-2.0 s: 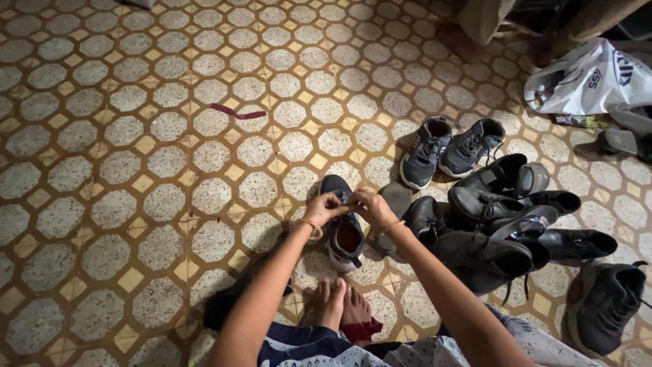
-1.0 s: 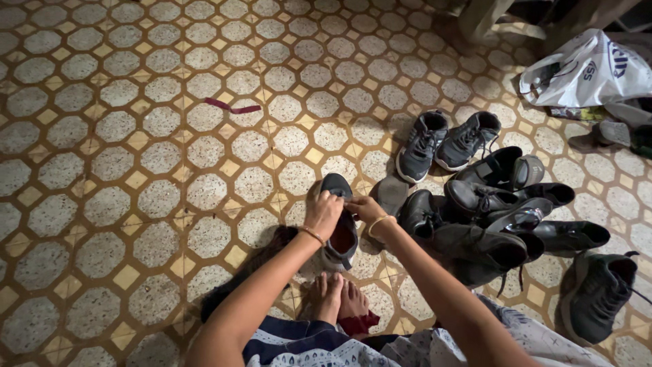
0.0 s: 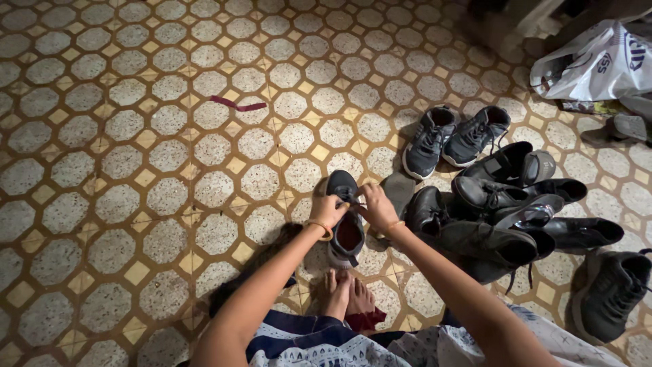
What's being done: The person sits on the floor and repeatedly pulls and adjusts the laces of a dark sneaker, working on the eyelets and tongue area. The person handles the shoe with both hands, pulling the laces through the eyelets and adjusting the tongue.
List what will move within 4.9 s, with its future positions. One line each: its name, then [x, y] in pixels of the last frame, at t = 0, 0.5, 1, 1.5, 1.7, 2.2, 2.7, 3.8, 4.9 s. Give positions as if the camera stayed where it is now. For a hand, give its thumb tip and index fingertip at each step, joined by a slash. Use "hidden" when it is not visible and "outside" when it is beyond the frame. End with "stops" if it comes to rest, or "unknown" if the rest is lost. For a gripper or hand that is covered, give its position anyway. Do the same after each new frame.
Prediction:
dark sneaker with orange insole and white heel: [345, 219] [344, 220] [348, 219] [346, 217] [347, 217] [345, 214] [345, 214] [261, 148] [228, 172]
dark sneaker with gray laces and white sole: [428, 143] [428, 143] [428, 143] [428, 143] [428, 143] [428, 143] [428, 143] [426, 131] [347, 150]
left hand: [349, 205]/[341, 204] [347, 204]/[343, 212] [344, 201]/[348, 208] [351, 206]/[349, 208] [346, 209]/[345, 213] [344, 206]/[340, 210] [342, 205]/[334, 206] [255, 163]/[247, 161] [301, 151]/[296, 151]
right hand: [354, 209]/[356, 197] [352, 213]/[353, 206] [360, 210]/[357, 210] [358, 208]/[355, 208] [362, 211]/[360, 212] [359, 209]/[358, 210] [359, 207]/[358, 209] [408, 162]/[418, 139] [362, 151]/[360, 150]

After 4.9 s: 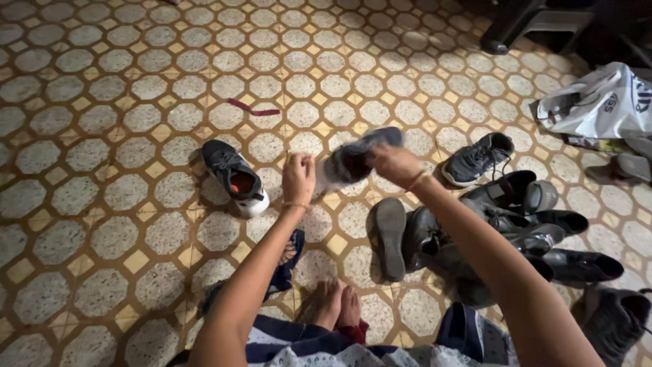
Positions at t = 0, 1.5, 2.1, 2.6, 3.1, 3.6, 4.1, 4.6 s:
dark sneaker with gray laces and white sole: [359, 159] [347, 241] [349, 231] [351, 229] [355, 228] [346, 227] stops
left hand: [313, 156]/[309, 156] [355, 185]/[354, 184] [351, 217]/[352, 217] [306, 194]/[306, 201] [355, 224]/[353, 221] [354, 231]/[347, 229] [343, 225]/[338, 225] [342, 207]/[342, 219]
right hand: [373, 161]/[371, 159] [351, 237]/[353, 229] [374, 212]/[379, 225] [399, 208]/[402, 198] [361, 240]/[370, 225] [360, 239]/[356, 220] stops

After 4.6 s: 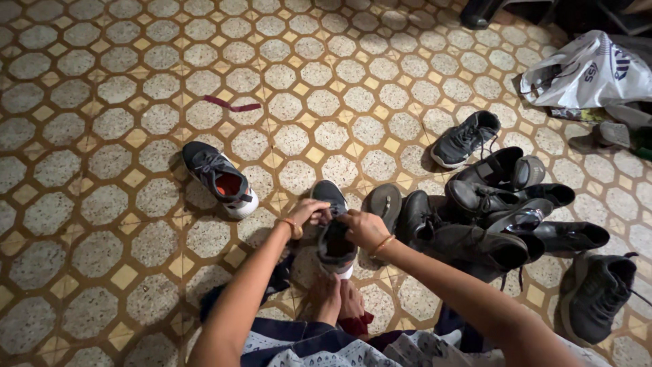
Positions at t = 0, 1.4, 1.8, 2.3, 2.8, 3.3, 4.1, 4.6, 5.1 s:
left hand: [328, 205]/[328, 216] [328, 228]/[317, 227] [314, 205]/[313, 211] [331, 206]/[322, 197] [328, 228]/[327, 218] stops
right hand: [350, 231]/[340, 219] [342, 238]/[337, 221] [343, 238]/[336, 225] [341, 227]/[348, 223] [347, 220]/[346, 217] [341, 219]/[342, 219] [344, 199]/[346, 201] [348, 200]/[356, 198] [364, 179]/[366, 188]

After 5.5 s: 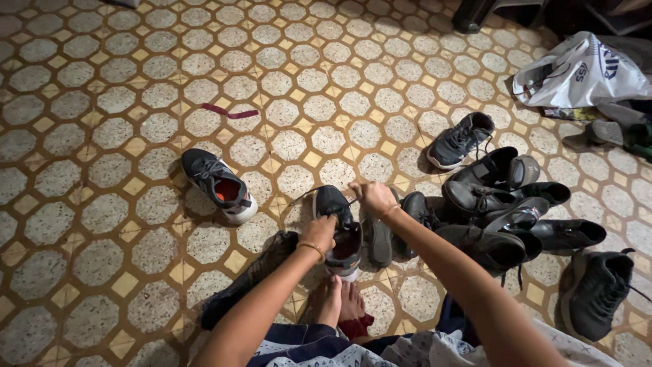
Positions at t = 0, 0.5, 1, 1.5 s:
left hand: [332, 240]/[333, 222] [338, 233]/[335, 214] [348, 226]/[347, 220] [342, 224]/[341, 220]
right hand: [351, 183]/[366, 199] [361, 214]/[362, 217] [351, 222]/[354, 224] [344, 217]/[345, 221]

